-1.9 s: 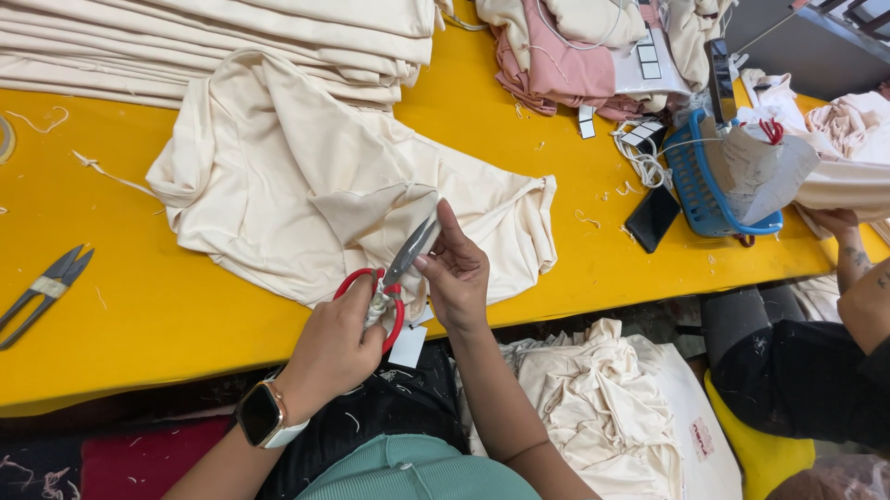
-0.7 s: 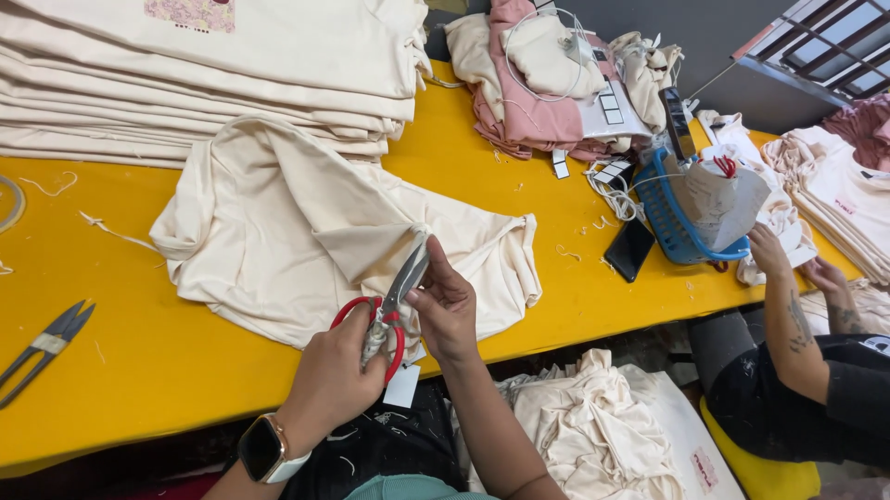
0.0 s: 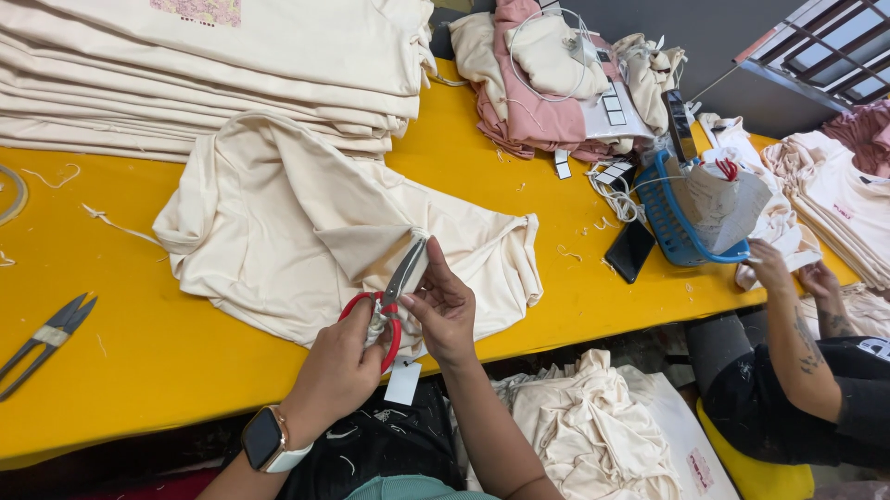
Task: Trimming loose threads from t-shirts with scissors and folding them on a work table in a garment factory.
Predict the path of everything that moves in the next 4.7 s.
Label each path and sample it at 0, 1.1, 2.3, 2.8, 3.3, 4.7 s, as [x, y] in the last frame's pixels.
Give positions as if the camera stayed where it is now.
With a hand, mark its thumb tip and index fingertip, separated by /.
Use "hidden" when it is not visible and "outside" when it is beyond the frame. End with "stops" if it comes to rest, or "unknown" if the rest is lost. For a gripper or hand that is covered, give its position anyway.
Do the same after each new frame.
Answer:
red-handled scissors: [388, 301] [359, 278] [19, 282] hidden hidden [126, 238]
cream t-shirt with hang tags: [345, 240] [345, 241] [300, 269] [307, 259] [324, 243] [364, 232]
left hand: [373, 344]/[384, 319] [367, 329]/[367, 289] [19, 200]/[37, 129] unknown
right hand: [401, 298]/[430, 242] [398, 302]/[425, 248] [556, 268]/[560, 238] [482, 284]/[494, 257] [572, 251]/[574, 222] [462, 460]/[377, 455]

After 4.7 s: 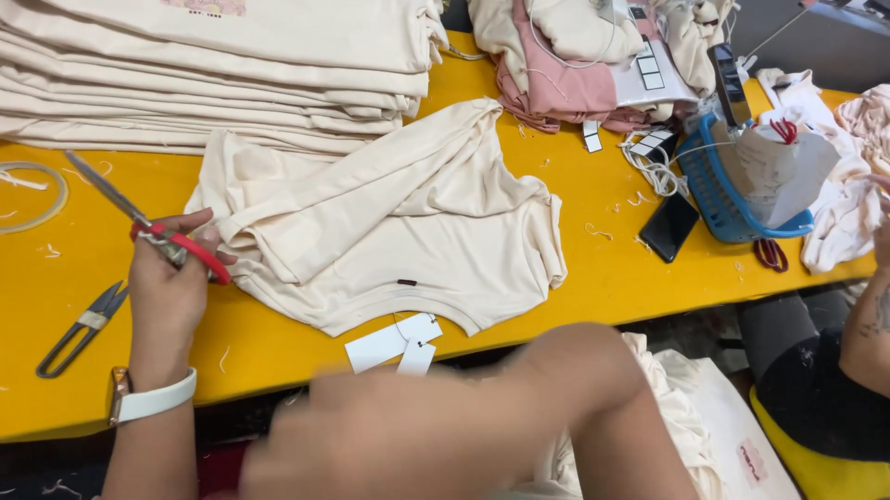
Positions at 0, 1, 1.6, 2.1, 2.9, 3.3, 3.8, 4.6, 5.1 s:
red-handled scissors: [150, 232] [331, 301] [343, 289] [336, 302] [370, 322] [373, 323] [381, 316] [376, 314] [360, 286]
cream t-shirt with hang tags: [375, 222] [375, 225] [380, 229] [374, 230] [365, 232] stops
left hand: [209, 228]/[207, 218] [374, 307]/[363, 296] [380, 316]/[360, 307] [364, 330]/[357, 299] [358, 359]/[353, 326] [360, 361]/[358, 343] [370, 354]/[364, 337] [371, 352]/[372, 338] [380, 312]/[365, 284]
right hand: [430, 454]/[358, 444] [402, 299]/[403, 265] [389, 313]/[391, 278] [390, 296]/[404, 248] [401, 295]/[426, 243] [408, 289]/[431, 248] [409, 293]/[430, 244] [404, 298]/[427, 242] [414, 296]/[430, 248]

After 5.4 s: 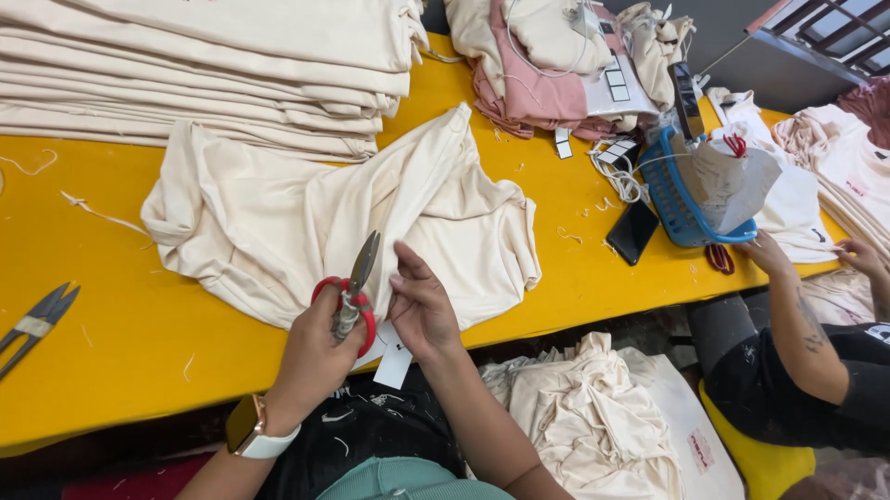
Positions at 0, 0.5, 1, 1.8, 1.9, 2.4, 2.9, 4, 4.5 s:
red-handled scissors: [352, 297] [350, 314] [360, 336] [376, 330] [376, 328] [375, 326] [345, 284] [306, 339] [327, 374]
left hand: [368, 317]/[359, 310] [360, 339]/[353, 318] [343, 373]/[345, 331] [356, 371]/[372, 312] [360, 370]/[376, 308] [357, 367]/[365, 347] [368, 311]/[348, 280] [310, 365]/[306, 345] [320, 405]/[321, 382]
right hand: [393, 282]/[396, 245] [396, 292]/[399, 255] [418, 297]/[447, 248] [414, 300]/[445, 250] [414, 300]/[445, 251] [404, 302]/[435, 250] [394, 320]/[404, 280] [412, 255]/[423, 222] [417, 256]/[427, 219]

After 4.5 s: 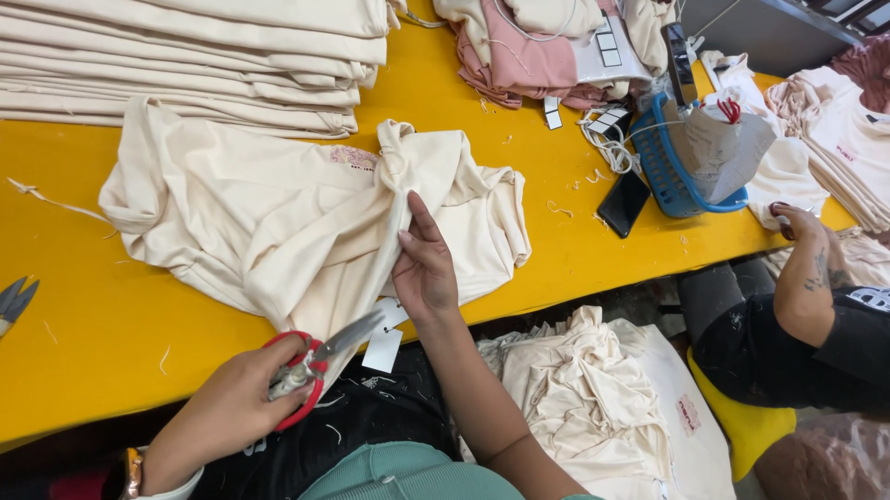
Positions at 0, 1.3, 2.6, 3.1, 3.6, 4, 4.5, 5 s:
red-handled scissors: [314, 361] [271, 316] [306, 273] [316, 283] [351, 316] [365, 318] [374, 312] [376, 316]
left hand: [309, 392]/[309, 369] [275, 335]/[271, 315] [331, 306]/[322, 279] [347, 313]/[332, 293] [357, 354]/[358, 316] [355, 354]/[349, 324] [361, 349]/[361, 308] [361, 350]/[361, 316]
right hand: [403, 237]/[412, 197] [430, 225]/[435, 200] [448, 201]/[462, 164] [386, 260]/[396, 244] [401, 275]/[423, 225] [419, 282]/[443, 235] [415, 283]/[443, 235] [424, 275]/[444, 235]

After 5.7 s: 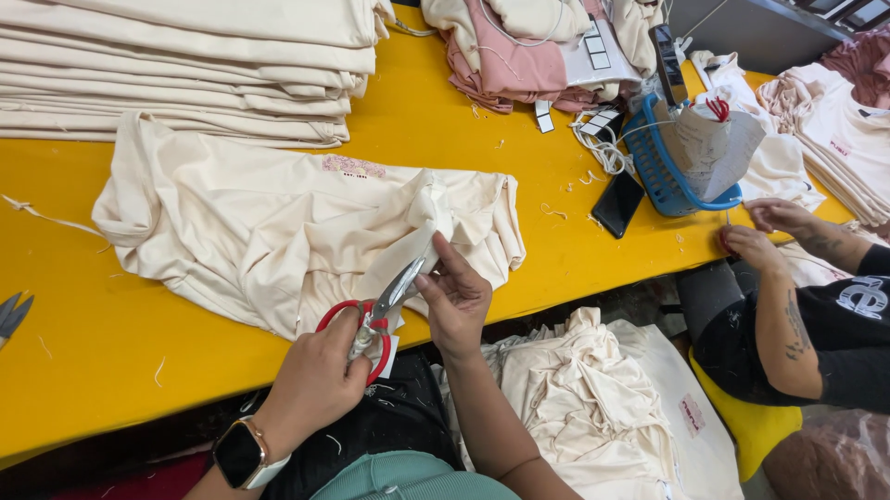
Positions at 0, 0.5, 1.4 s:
red-handled scissors: [375, 319] [382, 314] [387, 303]
left hand: [358, 356]/[362, 326] [369, 352]/[365, 327] [375, 345]/[374, 306]

